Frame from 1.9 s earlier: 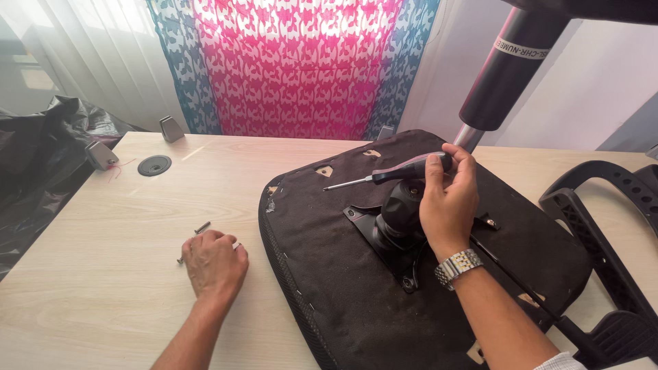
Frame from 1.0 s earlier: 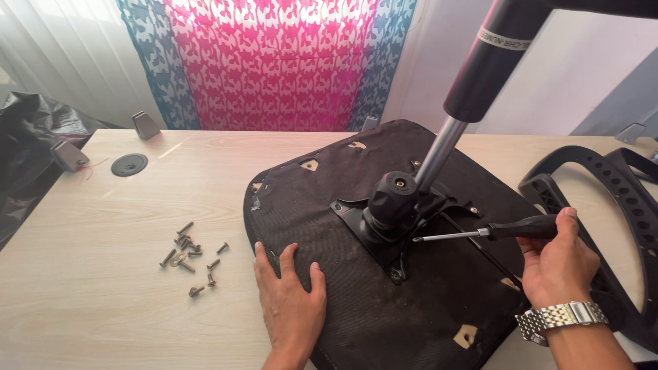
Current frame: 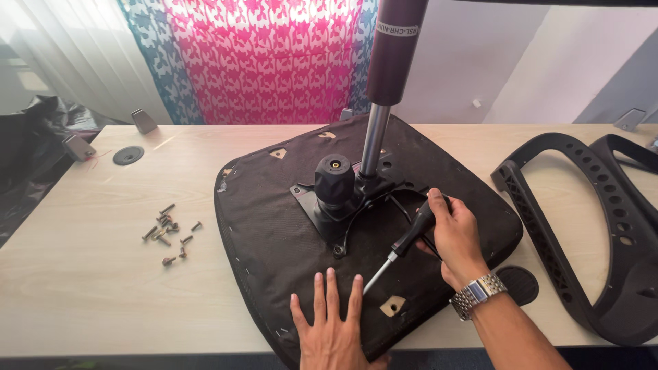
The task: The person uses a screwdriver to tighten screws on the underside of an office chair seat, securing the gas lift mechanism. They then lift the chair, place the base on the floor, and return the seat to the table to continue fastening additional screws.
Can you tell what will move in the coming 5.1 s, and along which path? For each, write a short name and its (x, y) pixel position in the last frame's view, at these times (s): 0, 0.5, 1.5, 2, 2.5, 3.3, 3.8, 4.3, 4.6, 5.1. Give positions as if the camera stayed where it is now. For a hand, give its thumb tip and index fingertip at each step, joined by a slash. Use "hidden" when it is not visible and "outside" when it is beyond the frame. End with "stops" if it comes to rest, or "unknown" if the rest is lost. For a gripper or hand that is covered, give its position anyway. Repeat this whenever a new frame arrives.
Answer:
black-handled screwdriver: (401, 247) (382, 255) (437, 242) (399, 205) (404, 212) (407, 218) (415, 220) (425, 223) (423, 224) (415, 223)
black office chair seat with gas lift and base: (355, 221) (366, 221) (344, 227) (357, 229) (362, 233) (357, 222) (366, 223) (374, 222) (373, 228) (351, 227)
pile of metal screws: (170, 233) (170, 233) (170, 233) (170, 233) (170, 233) (162, 223) (165, 219) (153, 212) (149, 213) (148, 223)
left hand: (387, 362)/(356, 270) (337, 365)/(326, 273) (314, 364)/(296, 290) (344, 330)/(300, 297) (318, 320)/(287, 298) (199, 250)/(208, 222) (189, 238)/(196, 215) (170, 226)/(170, 206) (172, 227)/(172, 208) (288, 318)/(269, 278)
right hand: (434, 191)/(425, 203) (423, 200)/(412, 218) (487, 202)/(482, 210) (386, 220)/(395, 211) (390, 227)/(402, 224) (387, 226)/(402, 222) (392, 227)/(409, 224) (399, 230)/(418, 226) (399, 231)/(418, 227) (392, 229)/(412, 229)

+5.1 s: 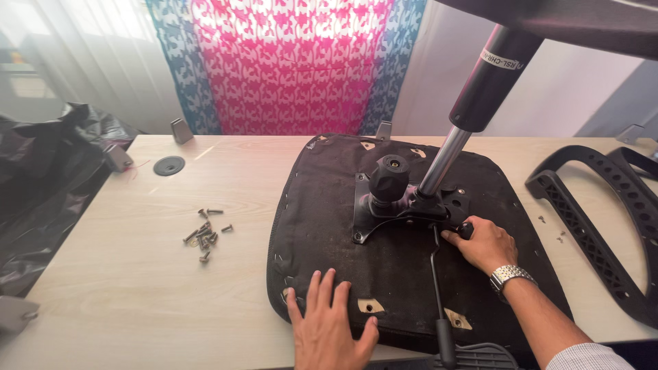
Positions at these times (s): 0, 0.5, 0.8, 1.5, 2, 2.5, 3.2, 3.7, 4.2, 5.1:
black-handled screwdriver: (466, 230) (471, 231) (478, 281) (468, 213) (462, 220) (525, 266) (621, 219) (515, 192) (428, 163) (525, 226)
black office chair seat with gas lift and base: (409, 234) (434, 241) (440, 244) (441, 247) (425, 237) (425, 236) (430, 246) (431, 246) (425, 251) (426, 239)
left hand: (368, 324)/(340, 285) (349, 306)/(335, 275) (312, 256)/(306, 240) (376, 288)/(367, 307) (320, 228)/(309, 239) (318, 224)/(306, 229) (321, 230)/(308, 237) (318, 228)/(305, 234) (318, 229)/(305, 235) (359, 274)/(314, 257)
right hand: (445, 236)/(461, 235) (449, 240)/(463, 242) (436, 251)/(449, 256) (449, 218)/(458, 211) (447, 224)/(454, 221) (542, 206)/(540, 230) (596, 282)/(570, 210) (494, 256)/(482, 185) (412, 221)/(406, 153) (520, 248)/(531, 251)

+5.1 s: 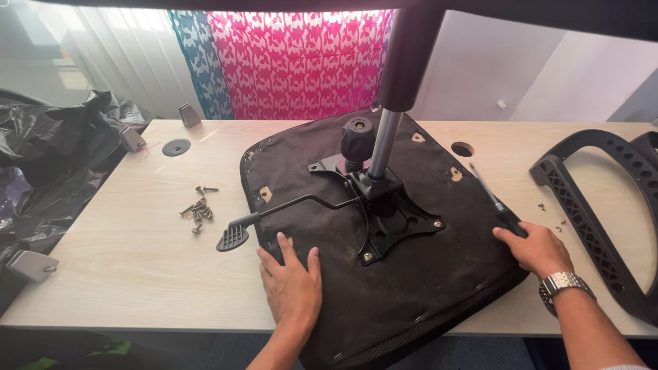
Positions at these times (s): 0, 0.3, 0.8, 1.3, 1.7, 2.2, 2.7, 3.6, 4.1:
black-handled screwdriver: (503, 211) (489, 226) (483, 249) (399, 227) (369, 206) (362, 208) (353, 209) (349, 205) (344, 210)
black office chair seat with gas lift and base: (375, 218) (378, 220) (367, 225) (347, 218) (353, 216) (358, 220) stops
left hand: (315, 250)/(277, 235) (301, 240)/(269, 224) (329, 259)/(323, 250) (347, 259)/(343, 253) (349, 257)/(345, 250) (354, 256)/(349, 249) (350, 254)/(346, 248) stops
right hand: (494, 233)/(510, 237) (481, 244)/(509, 239) (485, 280)/(480, 267) (405, 215)/(424, 182) (364, 197)/(384, 165) (351, 193)/(366, 156) (347, 191)/(346, 169) (356, 169)/(354, 158) (338, 176)/(342, 162)

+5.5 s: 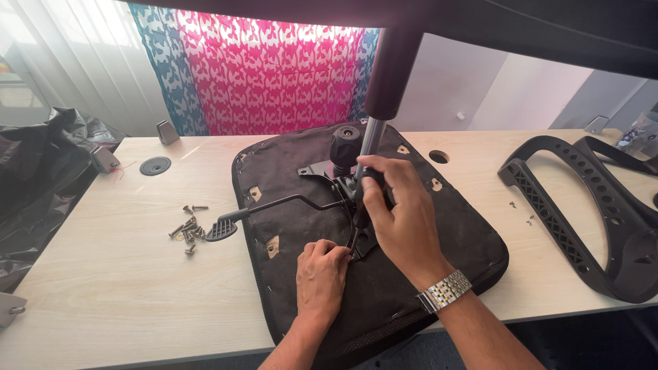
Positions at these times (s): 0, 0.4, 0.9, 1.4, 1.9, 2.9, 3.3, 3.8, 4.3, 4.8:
right hand: (365, 179)/(362, 159) (366, 182)/(368, 157) (366, 182)/(363, 170) (358, 181)/(364, 170) (379, 178)/(375, 161) (353, 179)/(361, 166) (356, 178)/(364, 164) (364, 175)/(364, 167) (370, 174)/(367, 159) (368, 173)/(362, 162)

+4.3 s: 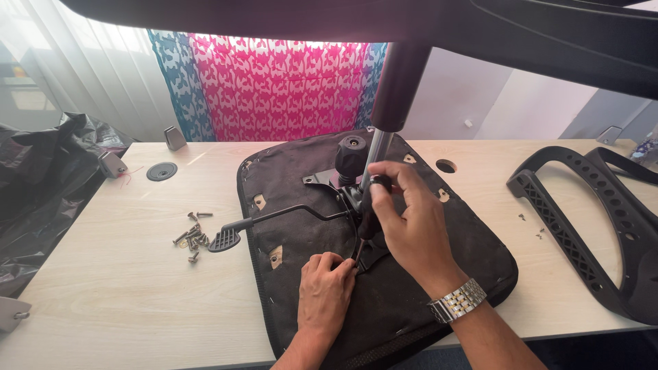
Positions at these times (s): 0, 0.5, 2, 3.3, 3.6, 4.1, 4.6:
right hand: (375, 187)/(373, 172) (373, 186)/(367, 175) (378, 191)/(368, 176) (378, 192)/(369, 180) (372, 194)/(368, 176) (376, 192)/(366, 180) (358, 195)/(365, 178)

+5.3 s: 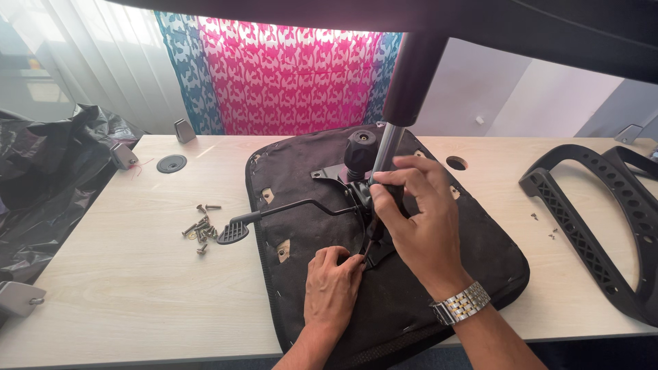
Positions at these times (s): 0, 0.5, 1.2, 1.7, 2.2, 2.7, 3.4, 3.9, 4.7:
right hand: (380, 190)/(382, 178) (382, 184)/(381, 172) (376, 185)/(378, 172) (382, 183)/(381, 172) (387, 182)/(385, 164) (392, 185)/(382, 169) (402, 185)/(383, 171) (380, 184)/(377, 177) (373, 186)/(376, 170)

